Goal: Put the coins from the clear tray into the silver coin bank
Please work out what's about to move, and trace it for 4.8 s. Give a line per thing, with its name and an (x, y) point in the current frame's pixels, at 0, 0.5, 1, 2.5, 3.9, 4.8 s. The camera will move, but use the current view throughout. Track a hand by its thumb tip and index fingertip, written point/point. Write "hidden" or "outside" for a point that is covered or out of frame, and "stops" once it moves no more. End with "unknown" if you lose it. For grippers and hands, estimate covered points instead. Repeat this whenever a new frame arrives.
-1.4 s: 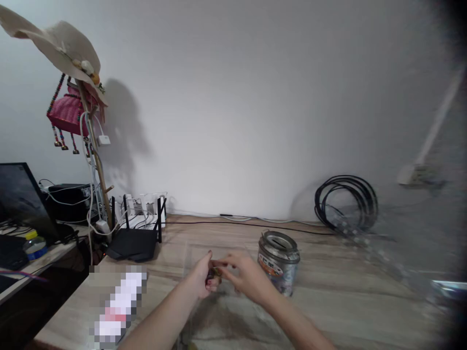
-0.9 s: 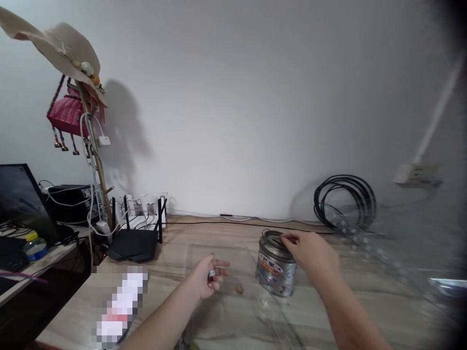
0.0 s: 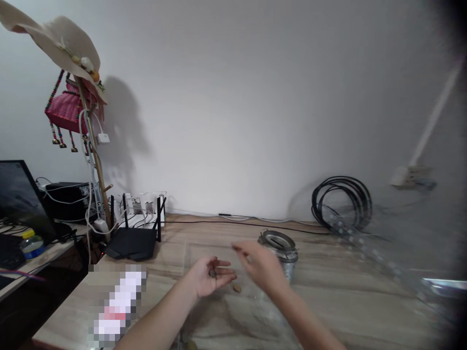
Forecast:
small metal coin: (233, 247) (279, 237) (275, 238) hidden hidden hidden
handful of dark coins: (212, 272) (210, 271) (210, 271) (205, 263) stops
left hand: (218, 257)/(228, 264) (216, 259)/(223, 260) (212, 255)/(223, 260) (206, 252)/(213, 252) (204, 251)/(208, 250) (205, 251)/(208, 251)
right hand: (242, 251)/(234, 246) (281, 238)/(278, 238) (278, 237)/(276, 239) (277, 240)/(277, 242) outside/(186, 344) outside/(185, 345)

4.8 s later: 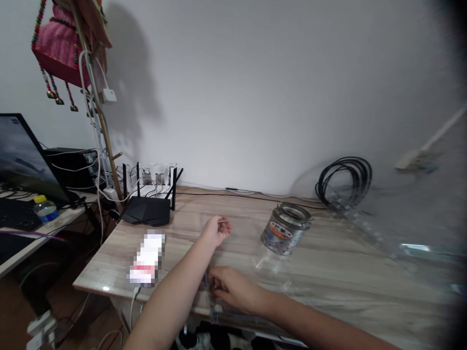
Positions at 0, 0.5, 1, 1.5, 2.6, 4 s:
left hand: (223, 219)/(227, 219) (223, 219)/(226, 218) (222, 219)/(226, 218) (225, 220)/(228, 220) (241, 218)/(243, 216) (222, 217)/(235, 222)
right hand: (221, 294)/(212, 290) (220, 291)/(213, 284) (215, 278)/(208, 268) (227, 232)/(225, 234) (238, 227)/(231, 230) (275, 206)/(266, 203)

